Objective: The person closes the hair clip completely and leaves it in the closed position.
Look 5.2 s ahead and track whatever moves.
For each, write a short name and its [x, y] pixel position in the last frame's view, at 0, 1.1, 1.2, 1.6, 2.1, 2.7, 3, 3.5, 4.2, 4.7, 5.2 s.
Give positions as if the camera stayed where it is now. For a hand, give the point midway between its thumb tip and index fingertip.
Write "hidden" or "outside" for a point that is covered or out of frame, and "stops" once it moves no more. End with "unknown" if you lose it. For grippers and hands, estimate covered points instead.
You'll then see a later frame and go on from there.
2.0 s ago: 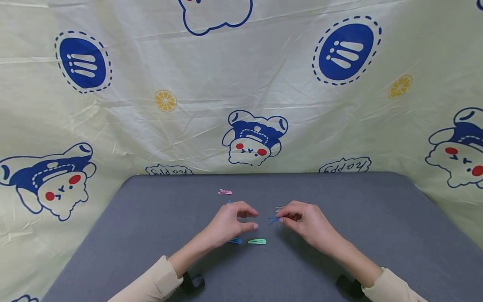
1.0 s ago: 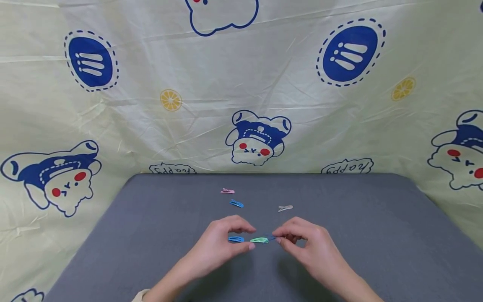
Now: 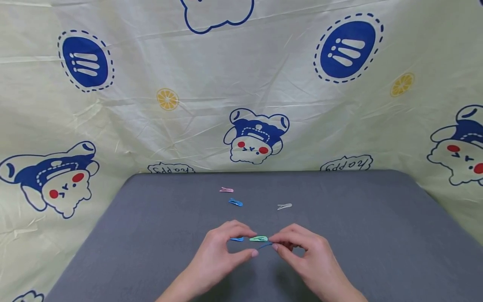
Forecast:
blue snap hair clip: [266, 244] [260, 246] [260, 246] [261, 248] [260, 253] [262, 254] [262, 251] [264, 249] [265, 249] [271, 246] [283, 237]
left hand: [267, 244] [265, 247] [265, 247] [265, 248] [265, 252] [267, 254] [268, 250] [268, 249] [268, 248] [274, 246] [283, 237]
right hand: [278, 242] [272, 246] [273, 246] [274, 246] [275, 250] [275, 252] [276, 248] [277, 244] [275, 249] [282, 247] [294, 240]

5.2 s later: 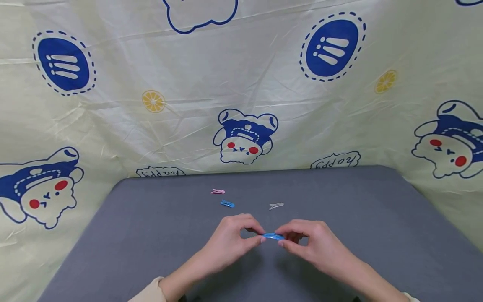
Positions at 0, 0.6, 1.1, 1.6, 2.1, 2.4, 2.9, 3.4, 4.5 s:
left hand: [274, 237] [282, 235] [282, 233] [283, 238] [282, 237] [282, 237] [282, 237] [282, 235] [274, 207]
right hand: [284, 239] [292, 235] [292, 233] [292, 236] [291, 235] [291, 235] [292, 235] [292, 234] [292, 206]

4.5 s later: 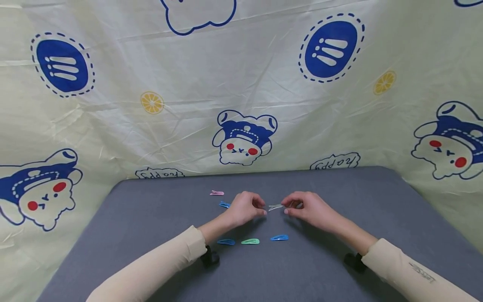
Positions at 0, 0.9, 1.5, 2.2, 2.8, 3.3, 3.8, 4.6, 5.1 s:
white snap hair clip: [275, 206] [274, 207] [274, 207] [268, 203] [264, 205] [260, 210] [260, 217] [265, 235] [259, 239]
left hand: [274, 208] [271, 207] [271, 206] [265, 202] [258, 204] [251, 211] [251, 220] [256, 236] [263, 239]
right hand: [291, 207] [285, 204] [286, 205] [280, 203] [277, 206] [273, 210] [275, 217] [279, 235] [275, 239]

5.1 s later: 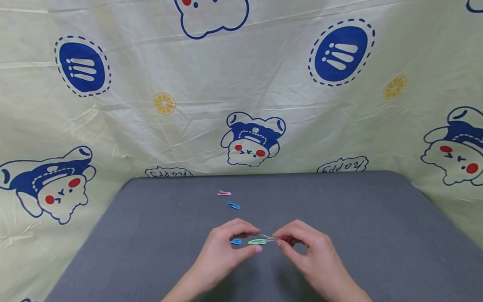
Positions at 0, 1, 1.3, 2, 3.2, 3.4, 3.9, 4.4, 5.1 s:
white snap hair clip: [268, 238] [263, 240] [263, 241] [264, 245] [256, 231] [253, 232] [244, 241] [238, 249] [235, 256]
left hand: [271, 239] [268, 240] [268, 242] [268, 245] [256, 231] [254, 232] [245, 244] [239, 250] [236, 256]
right hand: [283, 239] [276, 238] [277, 238] [277, 244] [266, 230] [264, 232] [256, 241] [250, 250] [247, 257]

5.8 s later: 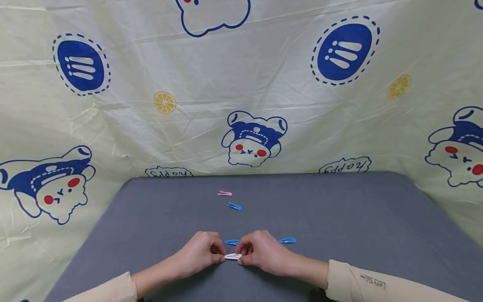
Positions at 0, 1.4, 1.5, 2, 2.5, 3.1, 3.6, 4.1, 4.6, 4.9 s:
left hand: [235, 257] [232, 241] [232, 236] [227, 215] [228, 207] [229, 204] stops
right hand: [246, 258] [253, 248] [254, 244] [256, 222] [253, 211] [251, 204] stops

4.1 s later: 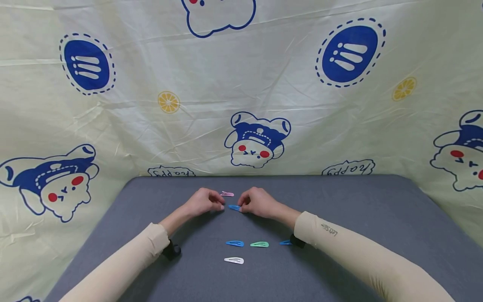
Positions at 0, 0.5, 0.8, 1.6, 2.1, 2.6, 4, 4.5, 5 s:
blue snap hair clip: [235, 207] [235, 208] [236, 205] [245, 206] [255, 213] [263, 223] [266, 250] stops
left hand: [233, 204] [232, 204] [234, 202] [242, 204] [248, 212] [257, 224] [270, 249] [267, 255] [267, 254]
right hand: [247, 207] [249, 208] [251, 205] [259, 207] [268, 215] [277, 224] [278, 247] [277, 251] [277, 251]

